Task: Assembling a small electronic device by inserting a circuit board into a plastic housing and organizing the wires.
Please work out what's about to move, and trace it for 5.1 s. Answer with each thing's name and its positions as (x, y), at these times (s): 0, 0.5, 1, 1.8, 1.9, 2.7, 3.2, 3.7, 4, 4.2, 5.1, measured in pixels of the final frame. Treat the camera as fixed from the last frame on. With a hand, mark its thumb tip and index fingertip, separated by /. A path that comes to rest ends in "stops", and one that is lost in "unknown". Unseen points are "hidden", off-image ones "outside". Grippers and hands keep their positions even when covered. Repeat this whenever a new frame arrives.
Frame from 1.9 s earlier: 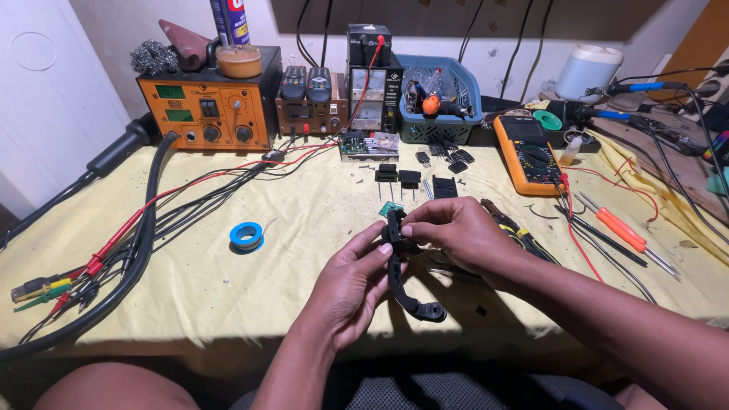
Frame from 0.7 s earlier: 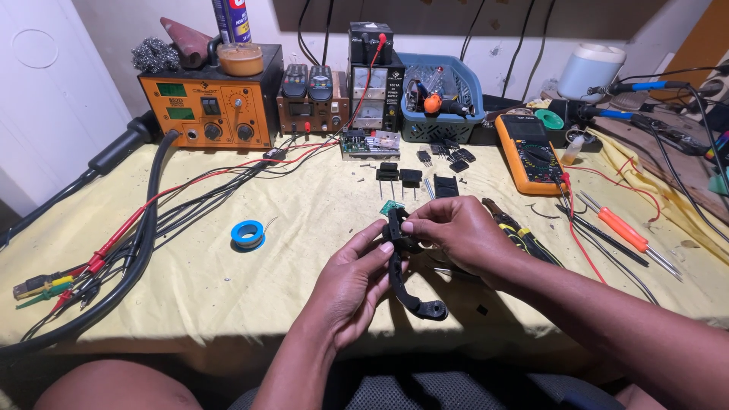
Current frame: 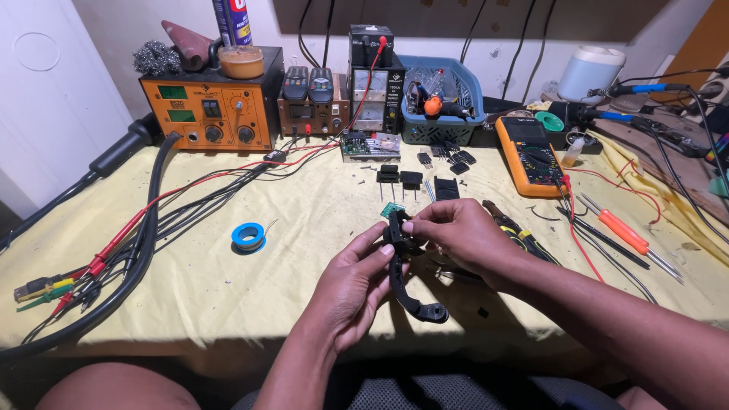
right hand: (402, 225)/(408, 234) (407, 236)/(406, 231) (406, 237)/(403, 227) (406, 237)/(410, 221) (407, 236)/(410, 223) (407, 219)/(415, 224) (404, 223)/(414, 222) (402, 231)/(412, 219) (404, 221)/(412, 219) (407, 228)/(410, 214) (413, 218)/(416, 222)

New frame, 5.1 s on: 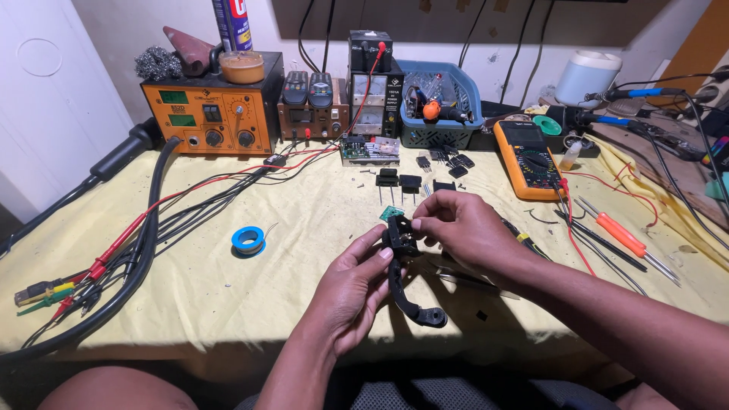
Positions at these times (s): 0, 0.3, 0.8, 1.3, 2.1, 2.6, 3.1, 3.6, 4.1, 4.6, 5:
right hand: (413, 222)/(415, 226) (406, 240)/(407, 239) (404, 235)/(407, 242) (403, 238)/(404, 237) (401, 235)/(405, 243) (401, 237)/(403, 237) (402, 227)/(410, 247) (403, 225)/(405, 245) (403, 229)/(409, 247) (402, 235)/(405, 245) (403, 236)/(403, 241)

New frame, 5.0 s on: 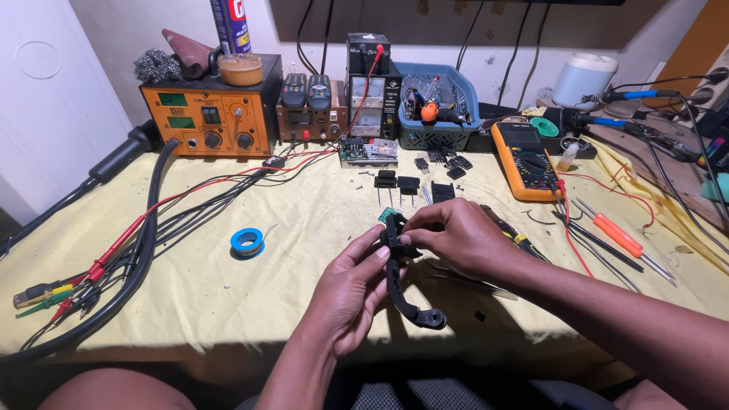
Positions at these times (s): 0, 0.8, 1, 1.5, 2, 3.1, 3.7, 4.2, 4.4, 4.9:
left hand: (388, 251)/(383, 226) (395, 256)/(386, 225) (393, 255)/(386, 222) (390, 254)/(384, 225) (396, 254)/(387, 224) (383, 253)/(377, 228) (387, 255)/(398, 237) (389, 255)/(389, 232) (389, 256)/(394, 235) (392, 257)/(395, 234)
right hand: (401, 238)/(401, 242) (408, 238)/(410, 243) (406, 236)/(422, 237) (401, 237)/(401, 243) (405, 233)/(410, 248) (411, 256)/(401, 225) (430, 248)/(400, 208) (439, 246)/(424, 263) (458, 232)/(418, 226) (476, 240)/(445, 255)

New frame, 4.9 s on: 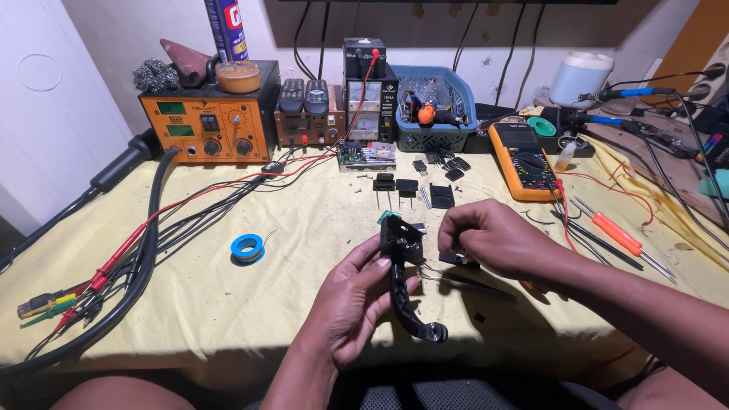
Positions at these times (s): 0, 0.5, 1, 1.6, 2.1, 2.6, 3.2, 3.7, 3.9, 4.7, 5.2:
right hand: (474, 241)/(444, 256) (479, 254)/(450, 270) (446, 251)/(440, 274) (425, 260)/(404, 223) (414, 255)/(406, 217) (436, 241)/(410, 224) (443, 246)/(419, 224) (440, 249)/(420, 229) (441, 249)/(421, 229) (442, 251)/(423, 231) (444, 250)/(428, 231)

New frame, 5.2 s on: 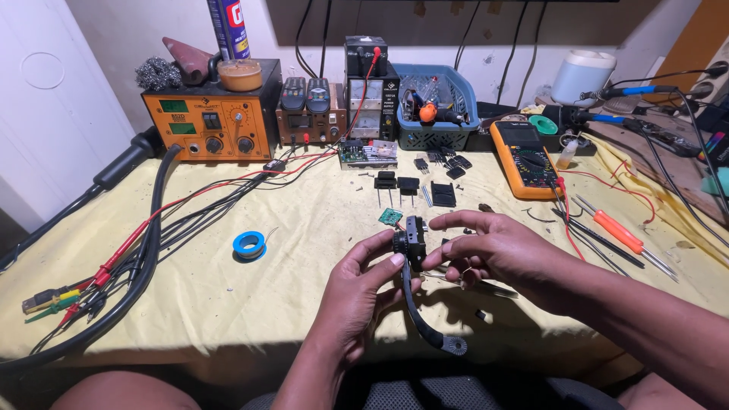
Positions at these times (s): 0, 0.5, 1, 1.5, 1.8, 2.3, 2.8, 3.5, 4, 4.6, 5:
wire stripper pliers with yellow-black handles: hidden hidden hidden hidden hidden hidden hidden hidden (518, 248) (531, 223) (552, 210)
right hand: (446, 249)/(429, 230) (424, 259)/(417, 225) (422, 259)/(413, 231) (425, 259)/(416, 233) (418, 259)/(409, 227) (417, 258)/(407, 222) (418, 259)/(408, 225) (419, 260)/(409, 226) (499, 219)/(513, 216) (533, 213)/(531, 215) (559, 225)/(524, 218)

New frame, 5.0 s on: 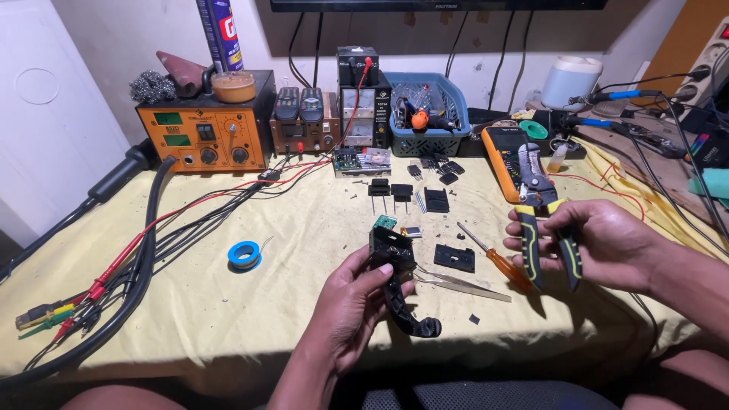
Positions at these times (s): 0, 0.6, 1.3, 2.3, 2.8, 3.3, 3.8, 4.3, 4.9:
wire stripper pliers with yellow-black handles: (542, 214) (552, 218) (486, 250) (451, 261) (451, 261) (451, 262) (453, 265) (455, 272) (455, 273)
right hand: (550, 229)/(516, 222) (519, 204)/(509, 206) (516, 272)/(495, 240) (472, 282)/(471, 257) (467, 284)/(468, 255) (466, 286)/(471, 258) (475, 289)/(472, 266) (442, 302)/(461, 291) (434, 301)/(468, 302)

